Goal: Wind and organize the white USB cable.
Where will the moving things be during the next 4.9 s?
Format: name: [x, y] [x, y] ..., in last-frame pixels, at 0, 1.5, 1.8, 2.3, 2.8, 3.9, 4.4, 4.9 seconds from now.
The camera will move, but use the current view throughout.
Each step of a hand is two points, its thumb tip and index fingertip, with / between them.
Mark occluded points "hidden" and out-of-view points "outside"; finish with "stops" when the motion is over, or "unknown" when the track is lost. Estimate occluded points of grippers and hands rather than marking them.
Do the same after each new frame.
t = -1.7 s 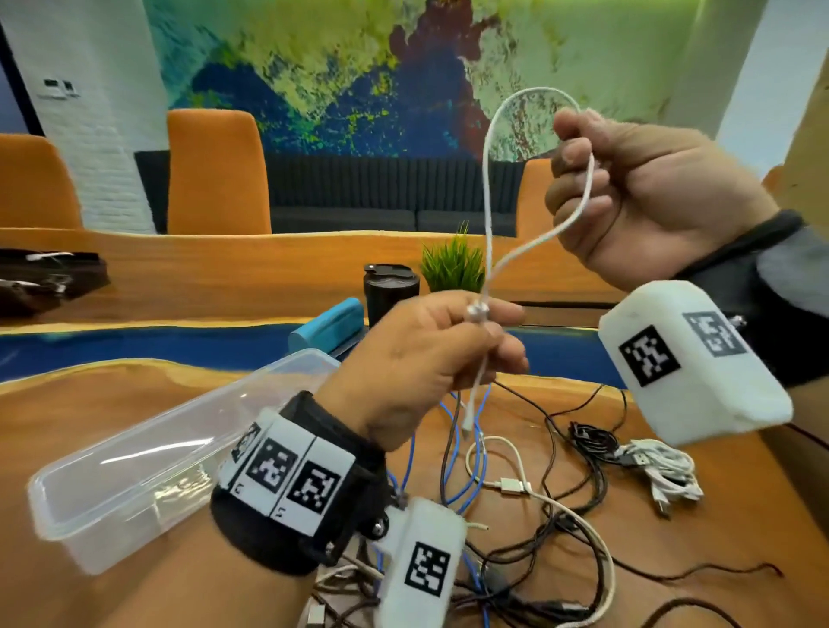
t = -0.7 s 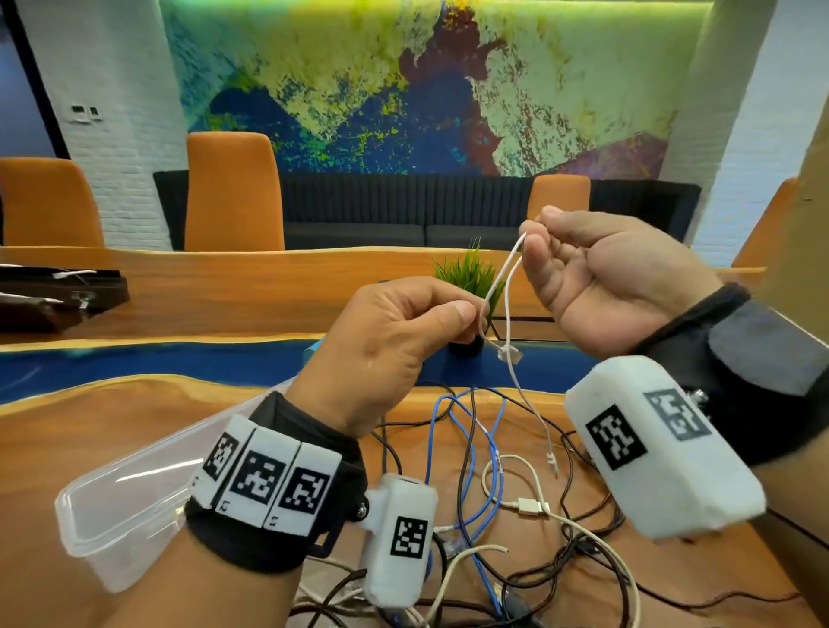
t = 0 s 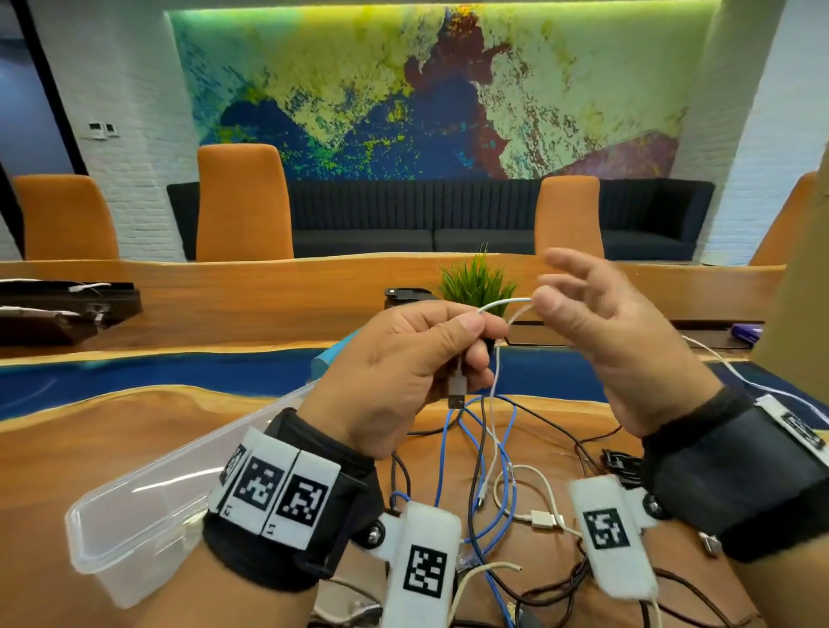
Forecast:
white USB cable: [499, 324] [479, 341] [511, 344] [452, 315] [501, 321] [484, 316] [497, 333] [437, 308]
left hand: [471, 318]/[501, 328] [478, 338]/[487, 343] [496, 360]/[513, 368] [433, 298]/[451, 308] [466, 312]/[488, 322] [454, 309]/[470, 318] [473, 303]/[483, 318] [408, 298]/[427, 300]
right hand: [539, 293]/[535, 264] [481, 384]/[488, 406] [535, 317]/[524, 324] [530, 360]/[520, 372] [540, 313]/[525, 308] [532, 329]/[527, 333] [518, 350]/[488, 341] [455, 398]/[461, 408]

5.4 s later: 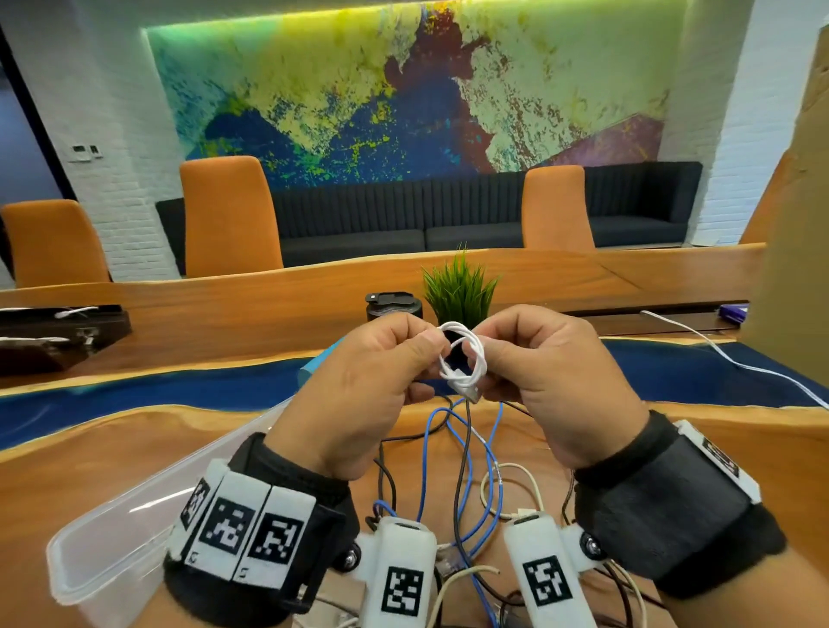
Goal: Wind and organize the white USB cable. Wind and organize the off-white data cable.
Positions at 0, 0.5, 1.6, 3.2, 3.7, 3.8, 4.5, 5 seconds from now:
white USB cable: [461, 357] [439, 343] [466, 369] [606, 385] [598, 423] [596, 430] [586, 475] [586, 475]
off-white data cable: [513, 499] [513, 499] [513, 499] [513, 499] [513, 499] outside outside outside
left hand: [434, 333]/[451, 350] [434, 324]/[428, 309] [455, 340]/[463, 303] unknown
right hand: [464, 345]/[468, 351] [448, 352]/[444, 346] [469, 356]/[450, 344] [599, 355]/[606, 368] [511, 507]/[510, 497] [507, 519]/[511, 502] [530, 206]/[542, 213] [431, 250]/[428, 254]

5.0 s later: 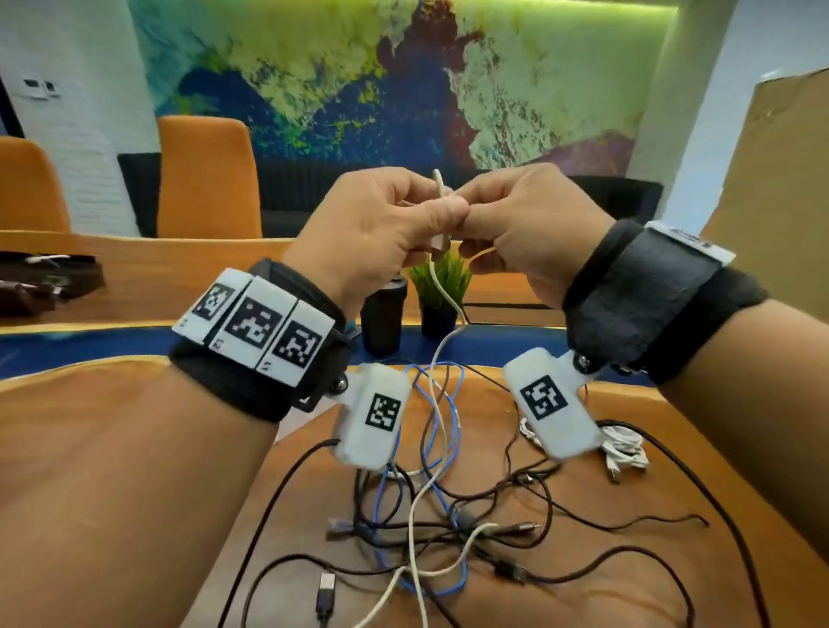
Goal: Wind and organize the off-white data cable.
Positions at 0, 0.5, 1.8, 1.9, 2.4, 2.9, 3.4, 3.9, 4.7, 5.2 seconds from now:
off-white data cable: [425, 479] hidden [572, 278] [594, 278] [700, 176] [507, 132] [460, 193] [431, 180] [437, 217] [458, 269]

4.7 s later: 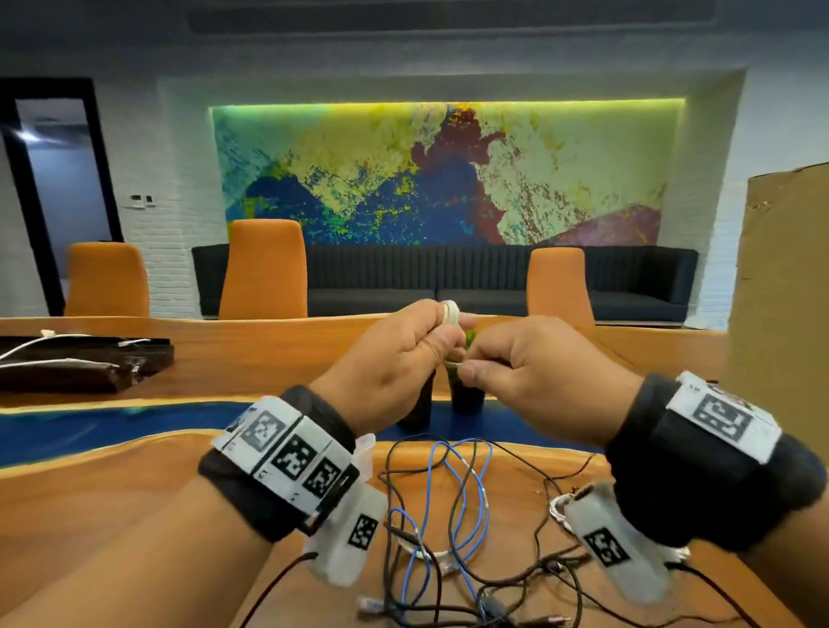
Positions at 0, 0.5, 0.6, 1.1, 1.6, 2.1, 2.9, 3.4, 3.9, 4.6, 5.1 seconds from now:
off-white data cable: [449, 324] [468, 363] [474, 367] [472, 399] [449, 388] [445, 383] [470, 404] [476, 409] [465, 395] [446, 387] [428, 384]
left hand: [457, 332]/[466, 345] [460, 320]/[476, 331] [463, 328]/[475, 347] [461, 384]/[464, 373] [436, 368]/[440, 368] [427, 362]/[437, 363] [455, 380]/[462, 381] [465, 386]/[471, 386] [452, 374]/[460, 374] [430, 369]/[434, 369] [413, 364]/[420, 363]
right hand: [457, 366]/[471, 387] [471, 350]/[451, 334] [482, 346]/[463, 347] [474, 378]/[458, 385] [493, 397]/[480, 395] [490, 425]/[481, 437] [501, 390]/[504, 394] [509, 376]/[511, 382] [479, 402]/[468, 409] [486, 408]/[468, 392] [509, 405]/[491, 402]

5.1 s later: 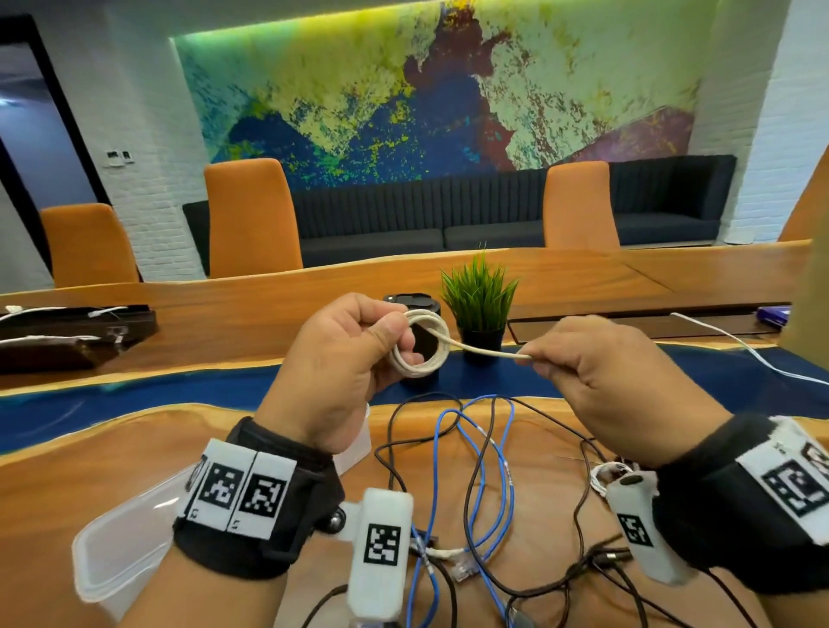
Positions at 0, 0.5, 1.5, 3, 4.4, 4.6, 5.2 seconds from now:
off-white data cable: [421, 343] [473, 360] [466, 372] [437, 356] [475, 389] [455, 375] [470, 381]
left hand: [398, 318]/[407, 316] [446, 330]/[454, 325] [437, 333]/[447, 331] [425, 345]/[438, 341] [475, 363]/[492, 377] [459, 345]/[474, 356] [472, 354]/[489, 364]
right hand: [536, 363]/[511, 360] [511, 352]/[495, 342] [495, 359]/[480, 343] [501, 377]/[475, 349] [468, 395]/[483, 394] [467, 415]/[458, 374] [491, 360]/[482, 360]

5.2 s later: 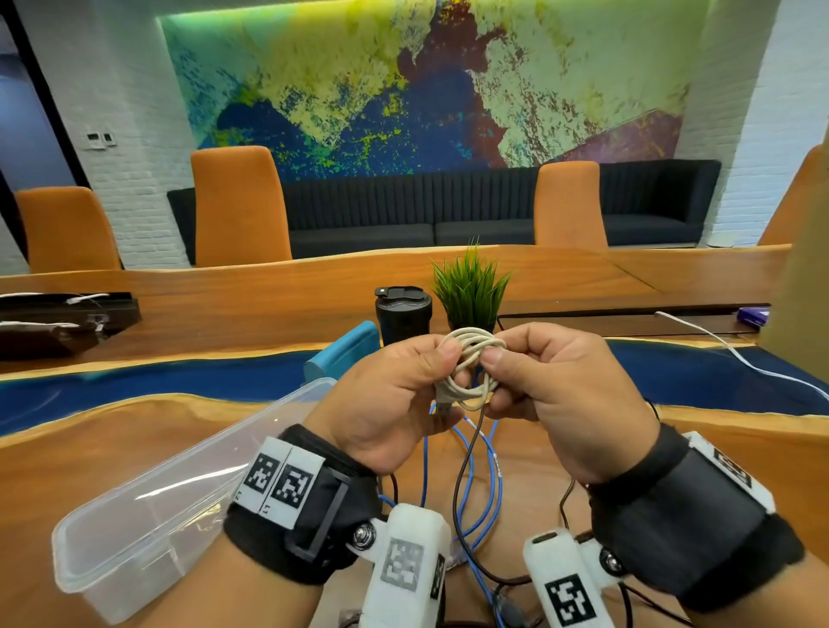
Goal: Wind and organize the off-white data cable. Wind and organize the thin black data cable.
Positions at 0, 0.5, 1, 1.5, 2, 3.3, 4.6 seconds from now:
off-white data cable: [469, 368] [469, 373] [474, 351] [612, 321] [646, 496] [639, 518] [639, 518]
thin black data cable: [566, 499] [566, 499] [566, 499] [566, 499] [566, 499] [527, 344] [381, 282]
left hand: [466, 345]/[482, 355] [486, 357]/[491, 363] [449, 332]/[478, 326] [444, 316]/[456, 303] [511, 405]/[508, 376] [510, 391]/[501, 366] [296, 223]/[307, 215]
right hand: [484, 352]/[476, 352] [479, 360]/[473, 367] [487, 346]/[482, 339] [619, 309]/[628, 304] [666, 473]/[658, 477] [527, 209]/[520, 219] [436, 286]/[453, 304]

